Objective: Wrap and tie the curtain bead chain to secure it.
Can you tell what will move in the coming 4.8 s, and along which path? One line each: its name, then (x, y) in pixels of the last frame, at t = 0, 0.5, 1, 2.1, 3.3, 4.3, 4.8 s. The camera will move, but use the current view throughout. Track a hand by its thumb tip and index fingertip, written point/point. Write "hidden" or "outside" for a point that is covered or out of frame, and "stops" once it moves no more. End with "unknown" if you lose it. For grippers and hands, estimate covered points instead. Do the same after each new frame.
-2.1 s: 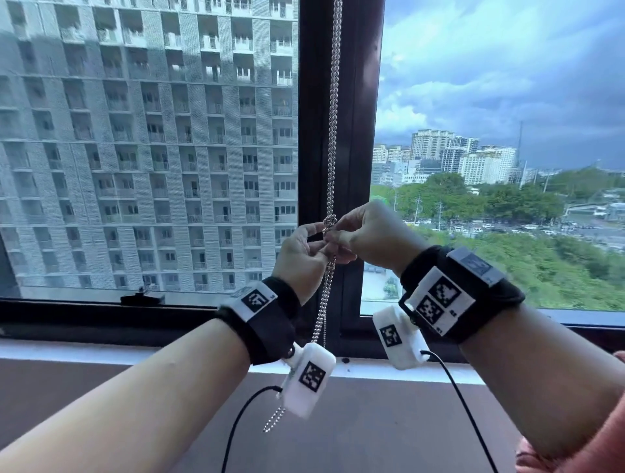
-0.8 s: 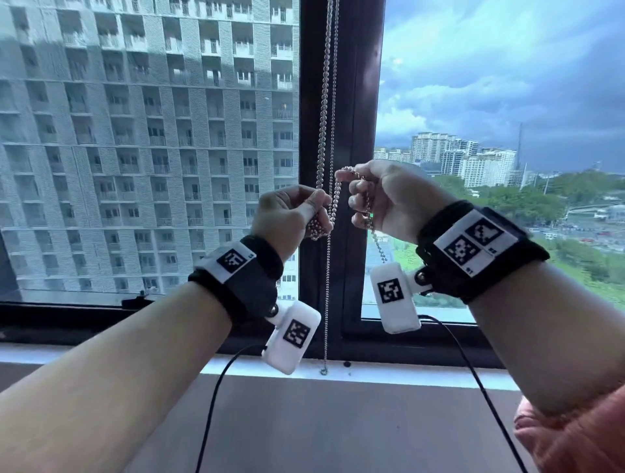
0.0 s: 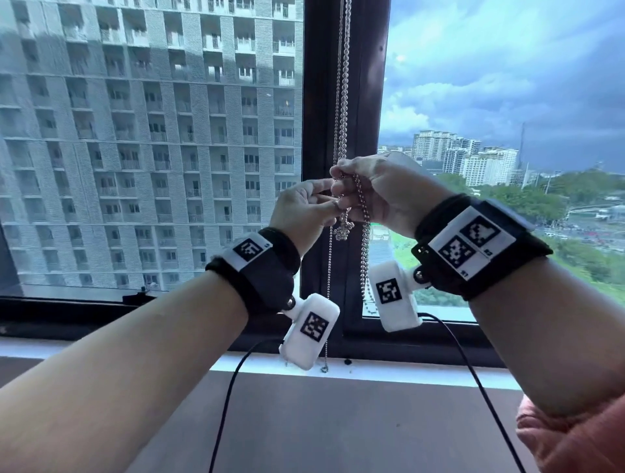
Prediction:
silver looped bead chain: (343, 219) (346, 202) (347, 200) (349, 206) (332, 229) (336, 233) (337, 235)
left hand: (349, 203)/(336, 187) (336, 193)/(337, 201) (354, 189)/(364, 208) (351, 226)/(331, 207) (332, 246)/(337, 256) (341, 252)/(347, 258) (341, 258)/(344, 265)
right hand: (339, 164)/(329, 173) (349, 165)/(341, 172) (344, 166)/(343, 175) (336, 185)/(335, 190) (328, 257)/(335, 220) (339, 221)/(340, 216) (331, 230)/(338, 232)

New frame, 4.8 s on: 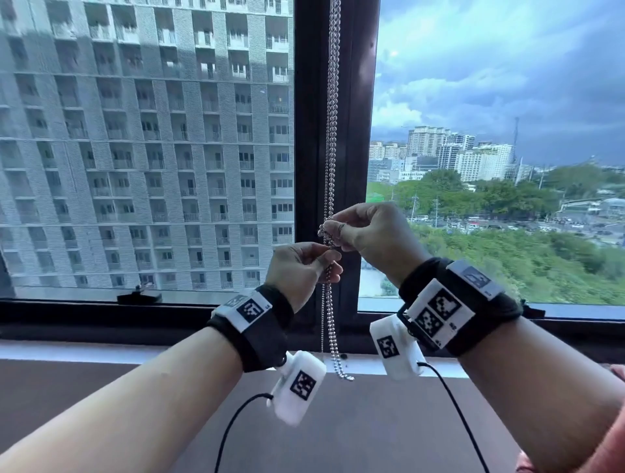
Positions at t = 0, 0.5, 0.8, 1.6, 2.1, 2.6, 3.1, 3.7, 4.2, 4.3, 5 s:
silver looped bead chain: (329, 230) (333, 232) (326, 231) (330, 214) (332, 215) (330, 215) (347, 192) (337, 206) (340, 200) (342, 203) (343, 217)
left hand: (334, 253)/(337, 260) (325, 218)/(326, 215) (328, 187)/(336, 195) (326, 196)/(342, 198) (342, 199)/(338, 204) (336, 191)/(332, 199) (346, 201)/(343, 206) (328, 196)/(337, 197) (303, 203)/(312, 210) (309, 212)/(311, 219) (333, 228)/(335, 233)
right hand: (324, 226)/(331, 228) (320, 246)/(321, 266) (326, 243)/(327, 262) (345, 166)/(332, 180) (333, 175)/(328, 191) (335, 177)/(330, 190) (345, 177)/(339, 192) (339, 177)/(334, 192) (337, 203)/(340, 203) (339, 203)/(340, 207) (338, 215)/(342, 224)

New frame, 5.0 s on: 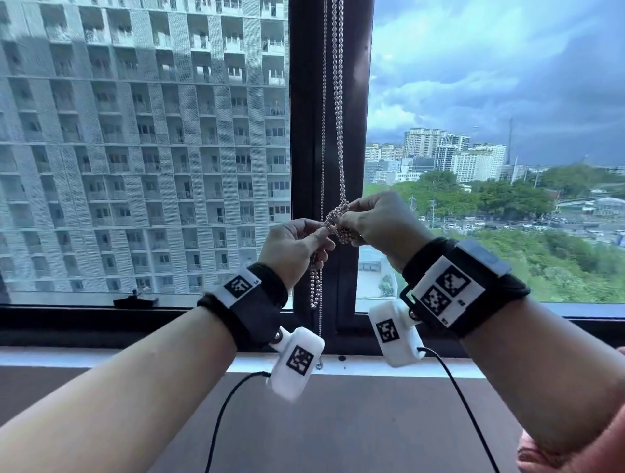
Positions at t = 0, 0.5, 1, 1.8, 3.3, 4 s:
silver looped bead chain: (339, 218) (335, 230) (332, 235) (337, 234) (327, 228) (320, 218)
left hand: (329, 230)/(331, 235) (330, 237)/(334, 247) (327, 261)/(335, 273) (334, 273)/(344, 273) (329, 202)/(332, 201) (315, 207)/(300, 190)
right hand: (334, 217)/(338, 226) (337, 223)/(334, 224) (335, 228)/(333, 230) (325, 250)/(324, 252) (342, 236)/(342, 251) (315, 247)/(317, 252)

